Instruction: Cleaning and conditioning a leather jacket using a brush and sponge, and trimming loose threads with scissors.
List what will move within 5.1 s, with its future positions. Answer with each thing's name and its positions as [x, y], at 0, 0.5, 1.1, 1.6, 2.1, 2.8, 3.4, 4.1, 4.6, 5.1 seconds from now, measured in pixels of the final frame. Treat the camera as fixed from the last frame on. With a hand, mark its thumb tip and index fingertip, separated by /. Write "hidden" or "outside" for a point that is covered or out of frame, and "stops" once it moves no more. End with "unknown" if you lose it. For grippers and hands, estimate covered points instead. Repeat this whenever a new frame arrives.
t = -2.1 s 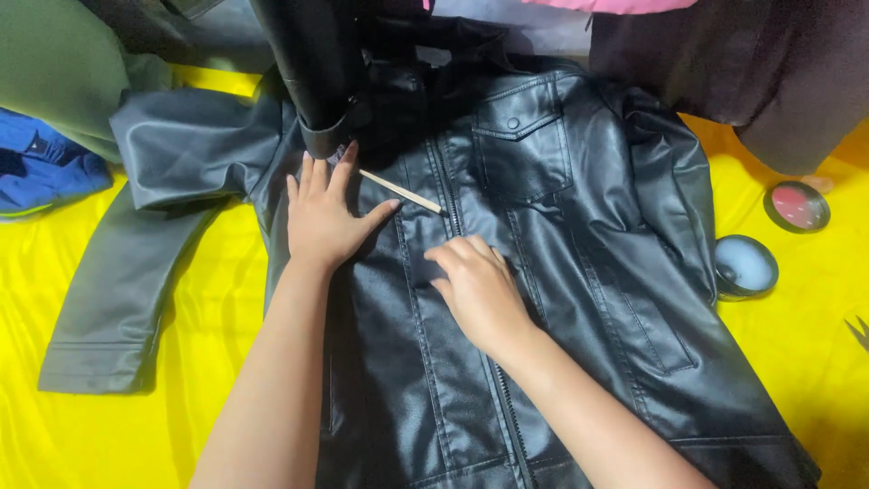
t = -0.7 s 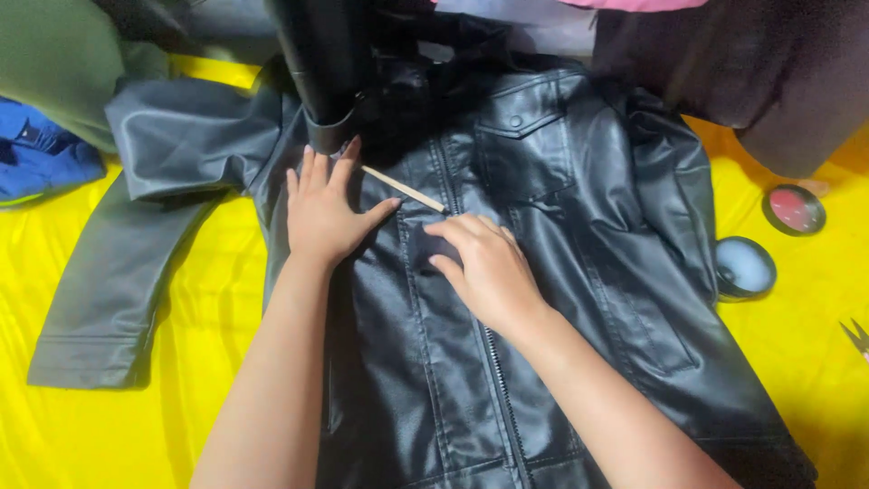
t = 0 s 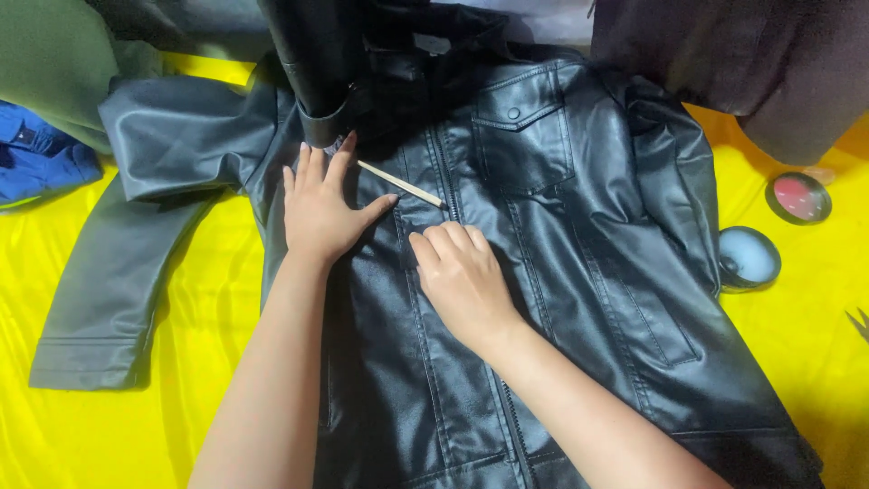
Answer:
black sponge: [418, 244] [415, 237] [447, 356] outside [425, 249] [404, 182] [415, 227] [408, 203] [403, 185] [403, 193]
wooden brush with fluffy head: [387, 178] [387, 178] [387, 178] [387, 178] [387, 178] [391, 155] stops
left hand: [393, 196]/[354, 139] [392, 199]/[352, 143] [392, 194]/[354, 137] [394, 194]/[354, 137] [374, 181]/[356, 135] [383, 182]/[383, 158] [375, 190]/[388, 171] [373, 191]/[391, 172] [380, 191]/[391, 172] [395, 204]/[391, 172]
right hand: [423, 259]/[412, 240] [429, 232]/[412, 222] [446, 365]/[418, 361] outside [433, 268]/[423, 227] [431, 201]/[409, 170] [431, 221]/[413, 219] [471, 318]/[440, 312] [429, 203]/[412, 170] [437, 306]/[413, 294]

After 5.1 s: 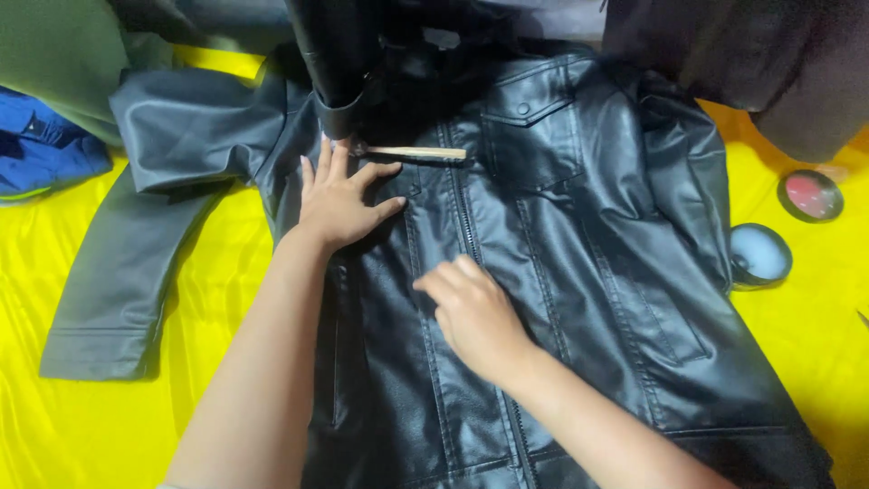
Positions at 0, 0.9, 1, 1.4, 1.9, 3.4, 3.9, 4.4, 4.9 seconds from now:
black sponge: [411, 189] [410, 204] [392, 195] hidden hidden hidden hidden hidden [407, 192]
left hand: [403, 200]/[398, 168] [356, 195]/[375, 173] [357, 191]/[374, 170] [375, 205]/[376, 171] [369, 207]/[371, 170] [367, 197]/[375, 170] [373, 209]/[373, 168] stops
right hand: [445, 303]/[420, 290] [414, 220]/[407, 184] [398, 209]/[391, 179] [379, 282]/[366, 269] [402, 390]/[401, 388] [411, 326]/[399, 339] [405, 227]/[388, 228] [418, 287]/[400, 300] [409, 206]/[405, 179]

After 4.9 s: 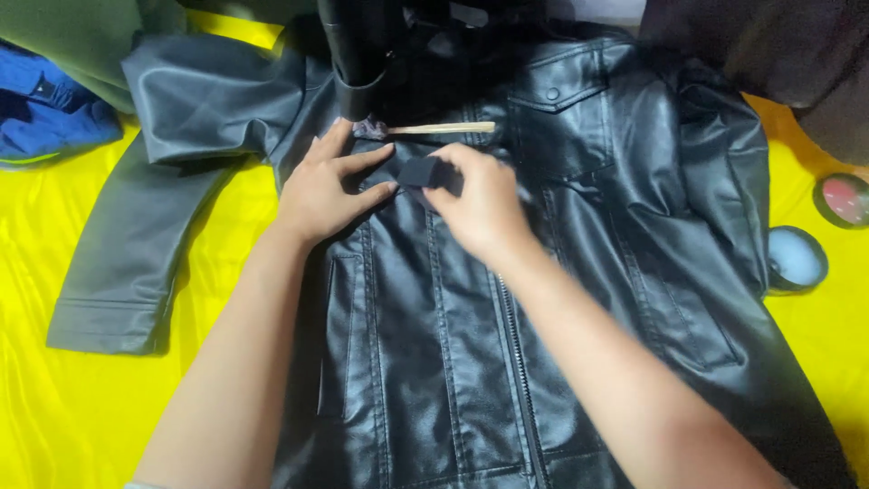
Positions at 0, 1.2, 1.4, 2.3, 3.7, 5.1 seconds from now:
black sponge: [428, 175] hidden hidden hidden [528, 478] [825, 238]
left hand: [392, 190]/[391, 147] [397, 196]/[391, 147] [396, 195]/[391, 147] [396, 195]/[392, 148] [397, 193]/[391, 146] [513, 268]/[489, 207]
right hand: [429, 190]/[425, 161] [390, 392]/[377, 373] [388, 435]/[389, 425] [445, 364]/[430, 372] outside/[500, 456] [827, 252]/outside

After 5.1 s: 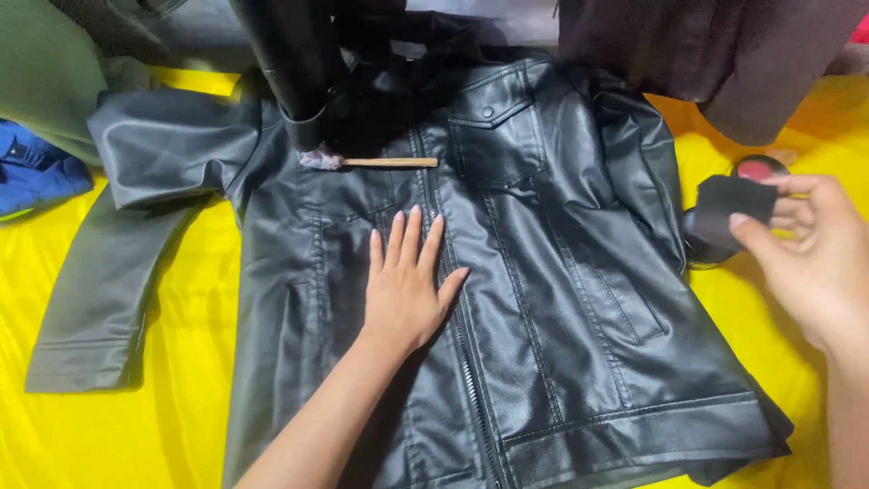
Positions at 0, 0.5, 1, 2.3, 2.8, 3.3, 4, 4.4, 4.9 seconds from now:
black sponge: [732, 211] [523, 282] hidden hidden hidden hidden [548, 372] [532, 396] [518, 406]
left hand: [465, 271]/[438, 218] [390, 231]/[397, 197] [381, 223]/[393, 197] unknown
right hand: [736, 223]/[772, 186] [530, 301]/[515, 255] [394, 271]/[380, 268] [424, 456]/[415, 457] [426, 444]/[415, 462] [439, 447]/[420, 464] [553, 381]/[541, 347] [539, 409]/[532, 354] [519, 427]/[515, 378]

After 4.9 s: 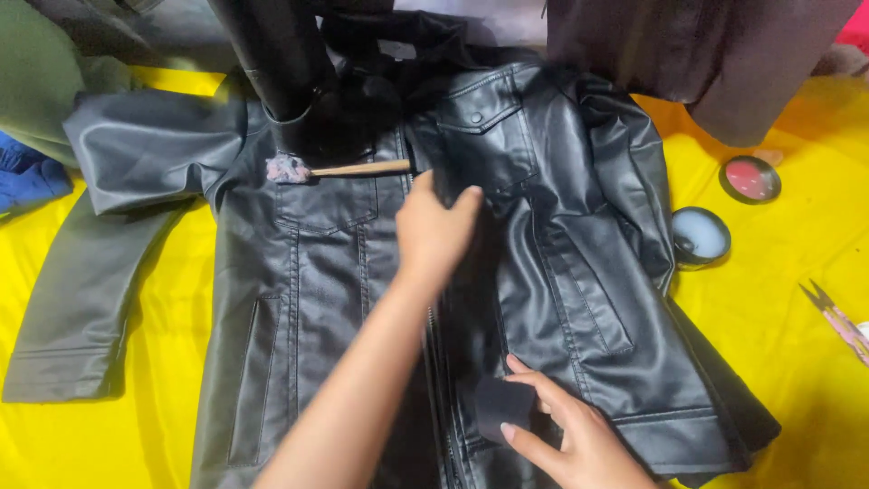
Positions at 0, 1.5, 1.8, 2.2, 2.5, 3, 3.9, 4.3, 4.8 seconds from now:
black sponge: [505, 409] [503, 430] [507, 299] hidden hidden hidden hidden hidden hidden
left hand: [472, 190]/[447, 177] [416, 196]/[414, 150] [420, 213]/[433, 178] [412, 210]/[427, 176] [418, 209]/[427, 176] stops
right hand: [505, 430]/[502, 380] [511, 460]/[501, 410] [503, 323]/[489, 270] [439, 225]/[423, 211] [441, 266]/[431, 251] [467, 382]/[454, 355] [453, 218]/[436, 204] [459, 310]/[445, 287] [476, 401]/[465, 374]

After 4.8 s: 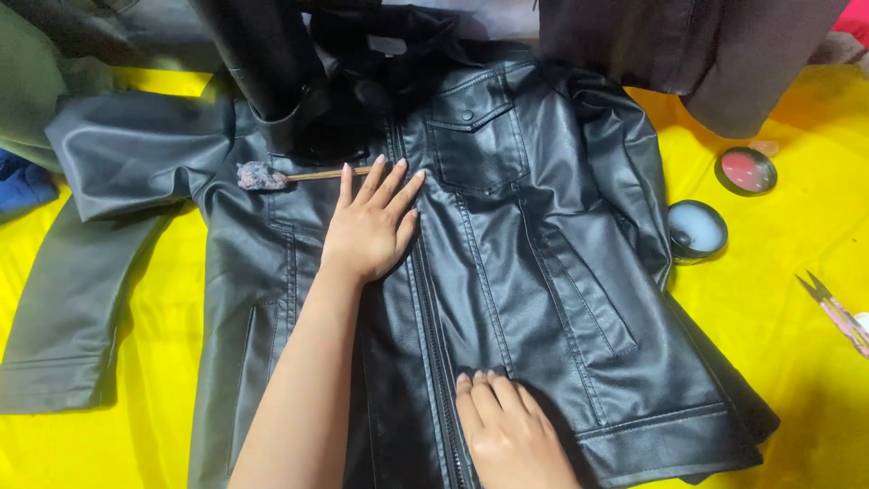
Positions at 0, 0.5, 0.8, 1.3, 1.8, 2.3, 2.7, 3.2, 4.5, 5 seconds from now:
black sponge: hidden hidden [525, 419] [570, 410] [481, 444] [443, 408] [549, 391] [677, 371] [746, 325] [746, 325]
left hand: [416, 214]/[422, 173] [417, 214]/[422, 173] [417, 213]/[421, 172] [439, 220]/[402, 210] [389, 185]/[375, 161] [459, 251]/[429, 194] [459, 251]/[428, 194] [459, 250]/[428, 194] [416, 302]/[394, 258] [420, 329]/[374, 285]
right hand: [477, 405]/[465, 378] [482, 426]/[476, 428] [556, 424]/[507, 393] [575, 425]/[570, 386] [473, 454]/[473, 417] [462, 433]/[434, 389] outside [683, 374]/[705, 316] unknown

